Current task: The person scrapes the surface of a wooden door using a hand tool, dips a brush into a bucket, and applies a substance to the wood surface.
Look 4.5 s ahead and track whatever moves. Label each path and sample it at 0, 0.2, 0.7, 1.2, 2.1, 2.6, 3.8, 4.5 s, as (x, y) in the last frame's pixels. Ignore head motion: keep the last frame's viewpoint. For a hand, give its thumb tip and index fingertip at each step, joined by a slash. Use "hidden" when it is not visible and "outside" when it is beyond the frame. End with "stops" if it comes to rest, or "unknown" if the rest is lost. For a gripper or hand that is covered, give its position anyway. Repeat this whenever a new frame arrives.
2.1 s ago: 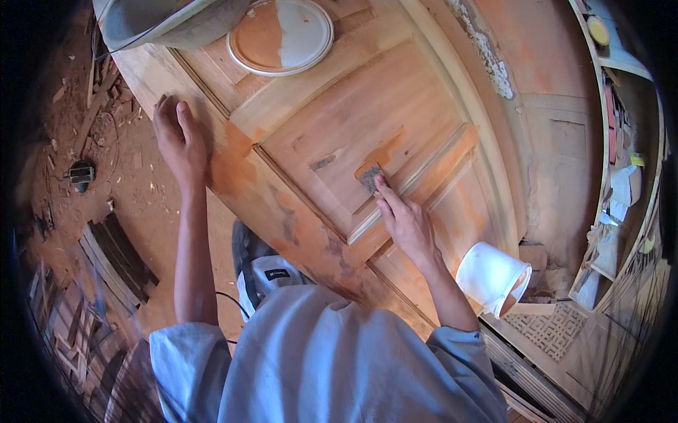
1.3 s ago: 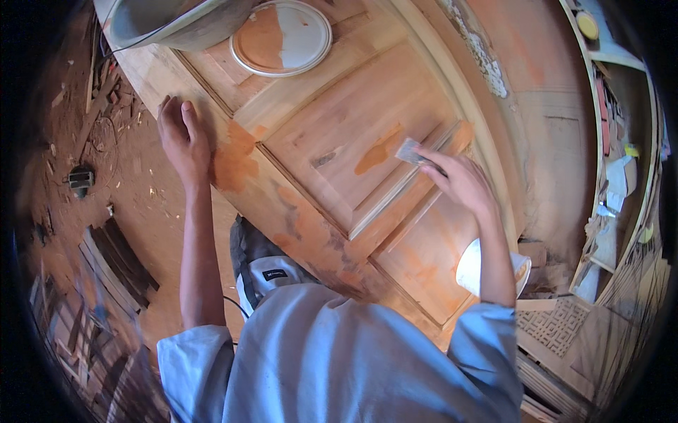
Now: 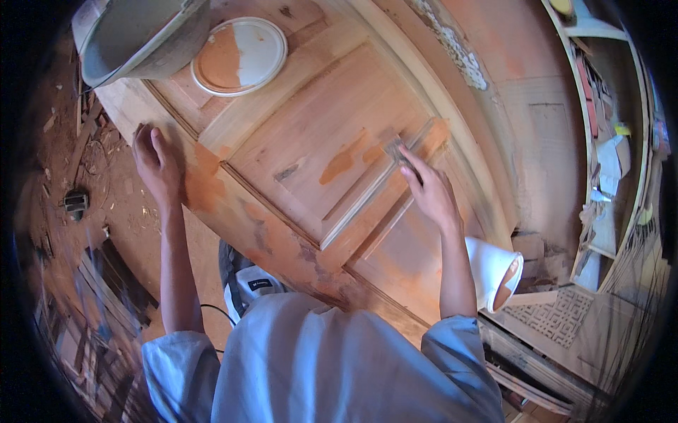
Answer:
metal putty knife with dark handle: (402, 157) (391, 145) (379, 175) (342, 216) (344, 194) (365, 196) (368, 163) (306, 196)
right hand: (405, 170)/(404, 147) (394, 156)/(393, 145) (380, 179)/(382, 165) (347, 235)/(346, 207) (353, 216)/(350, 192) (376, 213)/(372, 189) (373, 180)/(369, 152) (309, 220)/(312, 190)

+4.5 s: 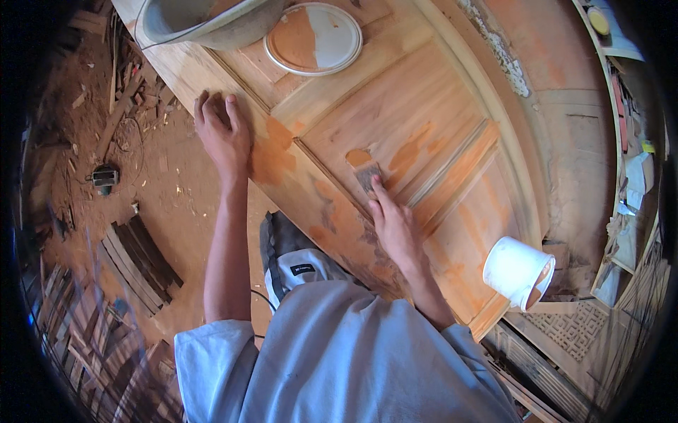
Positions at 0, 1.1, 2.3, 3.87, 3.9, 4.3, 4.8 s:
metal putty knife with dark handle: (371, 181) (378, 179) (393, 175) (361, 151) (362, 152) (374, 150) (386, 139)
right hand: (372, 204)/(377, 176) (383, 199)/(382, 178) (397, 186)/(392, 170) (365, 172)/(363, 147) (367, 172)/(365, 149) (380, 169)/(377, 149) (392, 155)/(386, 132)

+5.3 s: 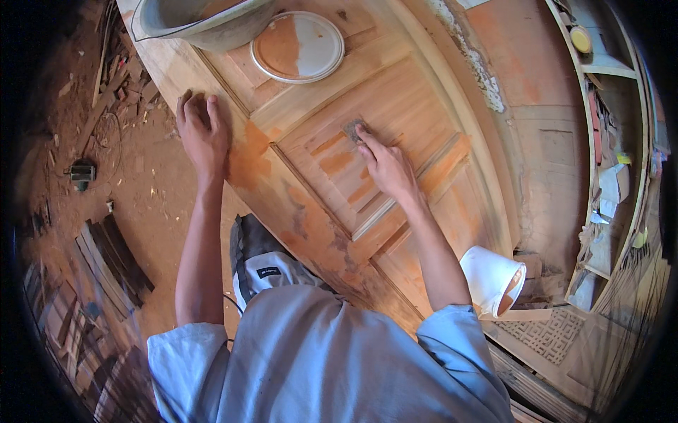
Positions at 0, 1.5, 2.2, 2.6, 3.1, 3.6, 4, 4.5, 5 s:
metal putty knife with dark handle: (358, 133) (385, 114) (325, 155) (334, 161) (322, 149) (334, 150) (329, 157) (319, 149) (347, 149)
right hand: (361, 149)/(359, 128) (394, 128)/(383, 114) (330, 173)/(329, 145) (338, 177)/(334, 155) (333, 166)/(326, 148) (346, 169)/(339, 150) (334, 174)/(329, 151) (328, 159)/(321, 145) (358, 158)/(348, 145)

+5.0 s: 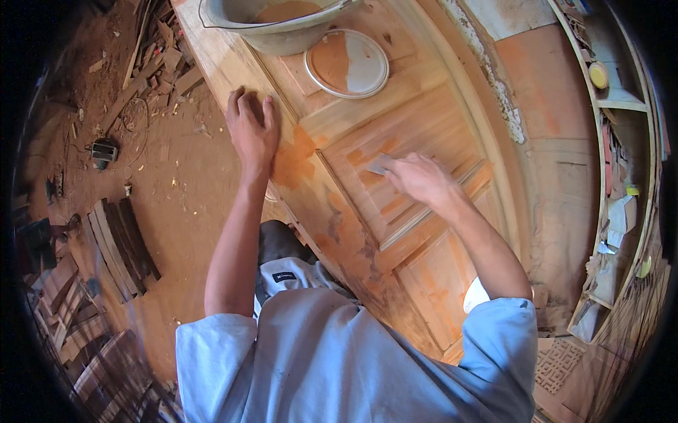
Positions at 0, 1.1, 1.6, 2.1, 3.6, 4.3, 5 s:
metal putty knife with dark handle: (382, 166) (390, 149) (389, 150) (401, 145) (373, 314) (356, 351) (378, 333)
left hand: (268, 98)/(250, 94) (263, 100)/(248, 95) (266, 100)/(250, 95) (266, 98)/(249, 94) (245, 75)/(242, 62) (252, 69)/(244, 59) (257, 81)/(241, 78)
right hand: (392, 175)/(384, 162) (391, 165)/(394, 145) (398, 163)/(394, 147) (411, 150)/(404, 140) (355, 312)/(380, 322) (352, 347)/(362, 347) (383, 338)/(380, 337)

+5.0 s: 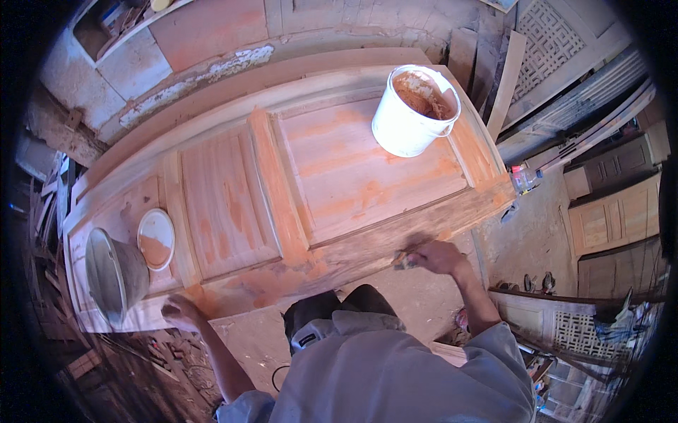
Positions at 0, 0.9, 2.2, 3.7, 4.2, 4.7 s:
metal putty knife with dark handle: (407, 259) (444, 104) hidden (405, 106) (264, 187) (273, 193)
left hand: (168, 296)/(167, 304) (168, 292)/(164, 300) (175, 233)/(165, 240) (184, 333)/(173, 346) (173, 315)/(176, 329) (172, 329)/(173, 340)
right hand: (411, 258)/(417, 256) (459, 134)/(453, 104) (409, 102)/(410, 104) (419, 113)/(396, 111) (283, 186)/(260, 181) (289, 196)/(262, 186)

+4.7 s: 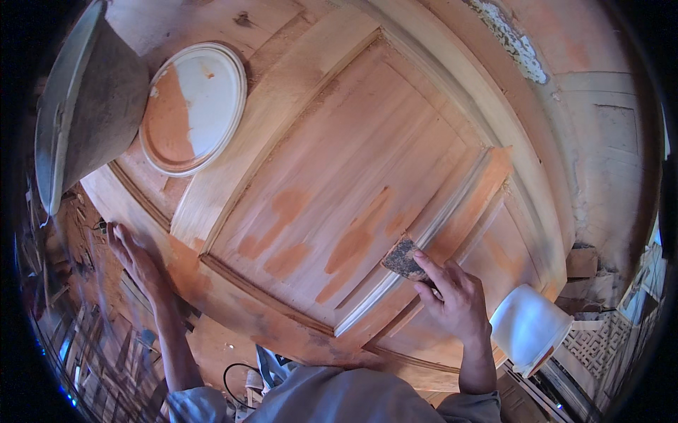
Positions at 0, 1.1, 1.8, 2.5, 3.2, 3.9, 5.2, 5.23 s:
metal putty knife with dark handle: (411, 265) (423, 228) (439, 198) (454, 175) (462, 176) (462, 162) (459, 174) (459, 174)
left hand: (118, 227)/(113, 222) (124, 220)/(119, 215) stops
right hand: (417, 286)/(418, 251) (429, 244)/(426, 215) (444, 214)/(440, 186) (453, 197)/(450, 171) (468, 192)/(463, 167) (460, 178)/(459, 154) (462, 189)/(461, 166) (465, 190)/(463, 167)

